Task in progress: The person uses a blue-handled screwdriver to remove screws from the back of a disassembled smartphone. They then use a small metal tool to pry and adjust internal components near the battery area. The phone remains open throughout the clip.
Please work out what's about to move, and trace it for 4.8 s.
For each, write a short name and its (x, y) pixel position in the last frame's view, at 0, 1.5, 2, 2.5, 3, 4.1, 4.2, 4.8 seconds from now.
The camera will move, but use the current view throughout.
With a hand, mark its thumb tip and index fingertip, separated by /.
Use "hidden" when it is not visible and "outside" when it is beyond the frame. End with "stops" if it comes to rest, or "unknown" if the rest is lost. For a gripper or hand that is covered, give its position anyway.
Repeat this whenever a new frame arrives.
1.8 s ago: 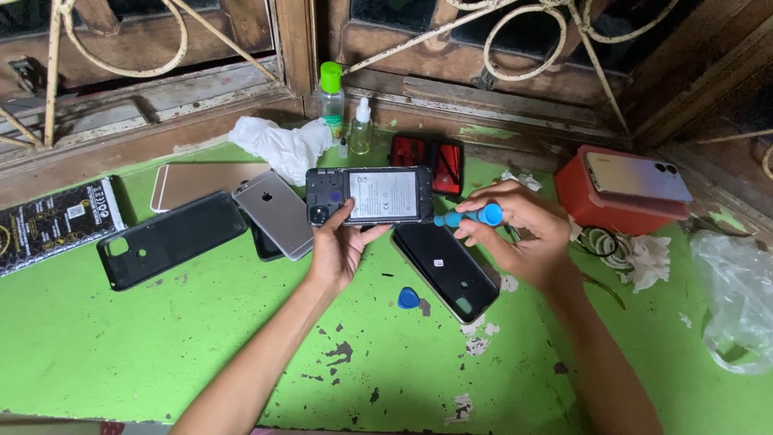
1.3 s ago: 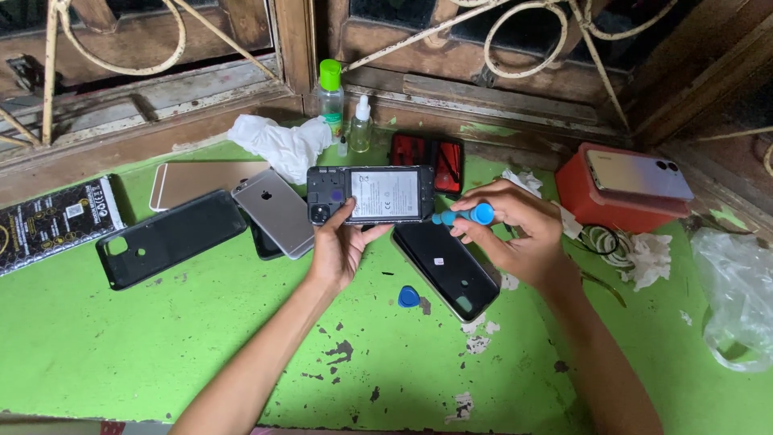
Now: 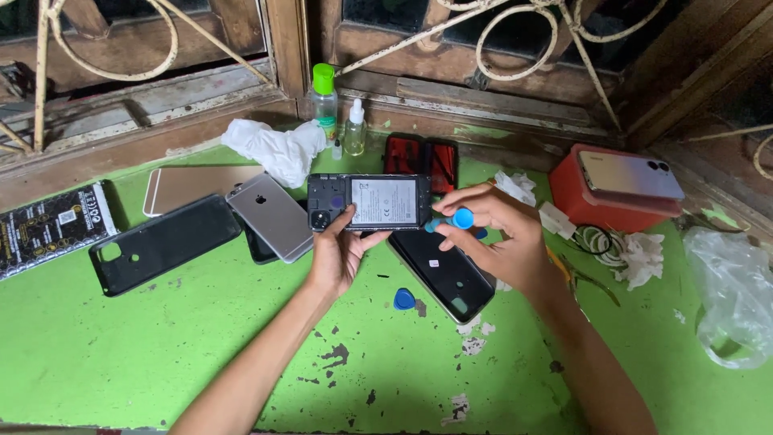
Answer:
blue-handled screwdriver: (448, 221) (443, 217) (439, 228) (446, 223) (443, 222) (435, 226) (433, 227) (432, 237)
right hand: (438, 230)/(442, 212) (441, 231)/(441, 207) (442, 240)/(444, 220) (450, 234)/(451, 218) (440, 225)/(448, 213) (436, 229)/(443, 222) (431, 230)/(434, 217) (430, 241)/(429, 236)

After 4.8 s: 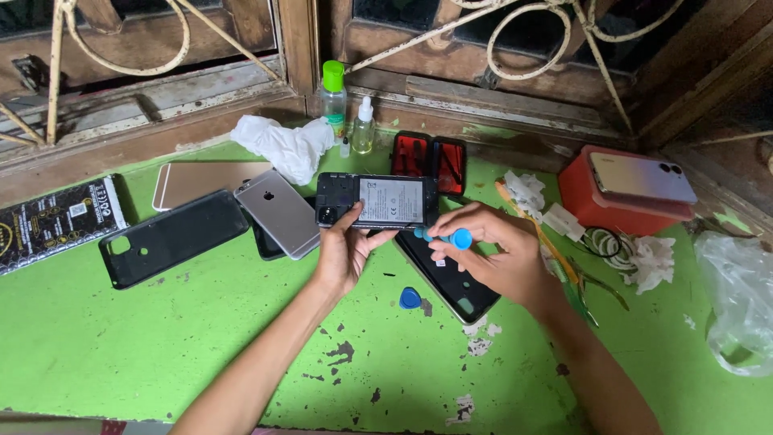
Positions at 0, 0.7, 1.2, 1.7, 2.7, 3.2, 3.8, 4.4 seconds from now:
opened black smartphone with exposed battery: (377, 201) (395, 216) (386, 209) stops
blue-handled screwdriver: (441, 237) (460, 236) (451, 227) (446, 220) (453, 213) (447, 220) (444, 231) (436, 236)
left hand: (368, 212)/(368, 196) (376, 216)/(387, 201) (361, 210)/(378, 200) (355, 206)/(376, 199) (353, 205)/(374, 197) (354, 206)/(377, 198) (359, 216)/(378, 207) (362, 213)/(381, 201)
right hand: (438, 241)/(438, 236) (440, 243)/(442, 227) (446, 239)/(450, 222) (455, 230)/(447, 205) (449, 227)/(444, 206) (440, 236)/(439, 215) (441, 239)/(442, 226) (435, 241)/(437, 232)

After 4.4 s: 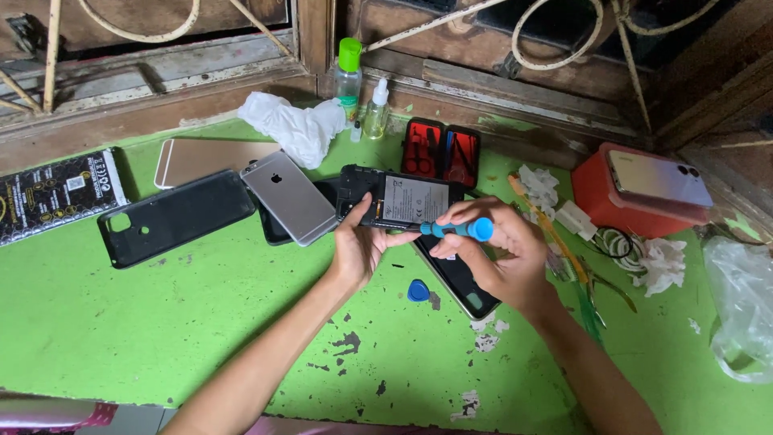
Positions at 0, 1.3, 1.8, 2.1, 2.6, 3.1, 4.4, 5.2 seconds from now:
opened black smartphone with exposed battery: (400, 199) (399, 199) (399, 202) (398, 199) (396, 201) (394, 204) (406, 208) (398, 222)
blue-handled screwdriver: (454, 230) (455, 231) (451, 227) (454, 225) (554, 155) (470, 220) (476, 225) (476, 225)
left hand: (372, 201)/(391, 190) (364, 204)/(382, 193) (372, 202)/(391, 191) (367, 206)/(384, 197) (372, 212)/(384, 196) (372, 224)/(382, 198) (359, 190)/(381, 186) (366, 193)/(384, 201)
right hand: (452, 235)/(455, 225) (455, 241)/(446, 223) (446, 239)/(442, 224) (455, 230)/(462, 215) (558, 183)/(567, 163) (467, 223)/(465, 211) (525, 220)/(523, 216) (534, 220)/(529, 218)

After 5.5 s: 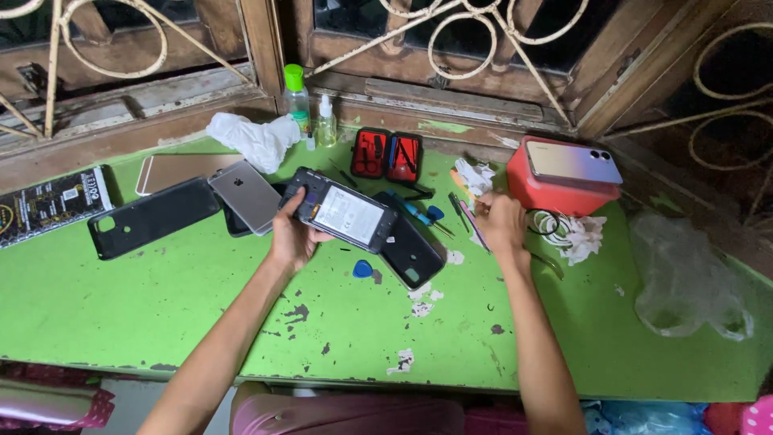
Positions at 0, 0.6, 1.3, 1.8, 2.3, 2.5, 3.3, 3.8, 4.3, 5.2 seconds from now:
opened black smartphone with exposed battery: (338, 210) (334, 210) (342, 210) (363, 202) (367, 210) (370, 216) (381, 235) (380, 236) (378, 234) (352, 218)
left hand: (300, 187)/(325, 195) (336, 212)/(328, 198) (337, 201)/(333, 194) (368, 233)/(360, 195) (362, 245)/(366, 213) (366, 250)/(370, 216) (367, 267)/(377, 222) (364, 268)/(375, 222) (365, 265)/(376, 223) (351, 232)/(354, 217)
right hand: (479, 210)/(474, 209) (459, 215)/(456, 213) (415, 214)/(411, 205) (374, 218)/(378, 211) (372, 244)/(375, 223) (375, 230)/(381, 233) (391, 210)/(399, 175) (391, 226)/(401, 180) (378, 235)/(399, 175) (418, 195)/(424, 171)

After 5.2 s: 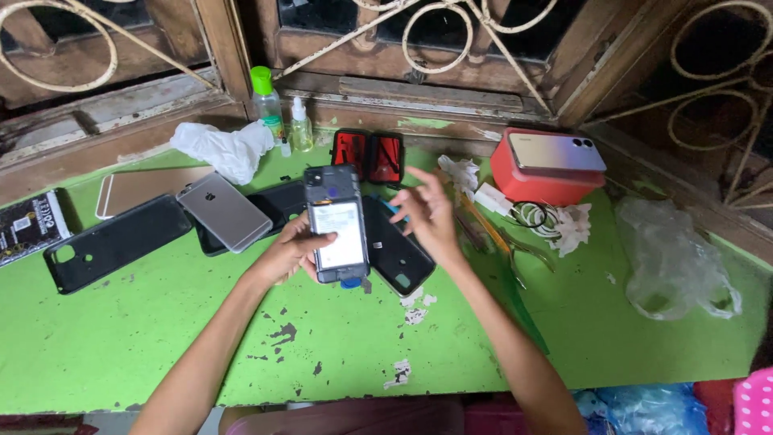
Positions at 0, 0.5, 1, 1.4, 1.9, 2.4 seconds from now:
opened black smartphone with exposed battery: (336, 224) (313, 201) (318, 205) (325, 189) (334, 210) (334, 211)
left hand: (336, 239)/(338, 222) (319, 213)/(314, 207) (326, 214)/(321, 205) (330, 198)/(324, 181) (340, 219)/(332, 195) (341, 219)/(333, 196)
right hand: (403, 195)/(407, 169) (429, 198)/(423, 194) (391, 230)/(391, 223) (381, 254)/(379, 241) (380, 249)/(377, 244) (379, 248)/(377, 245)

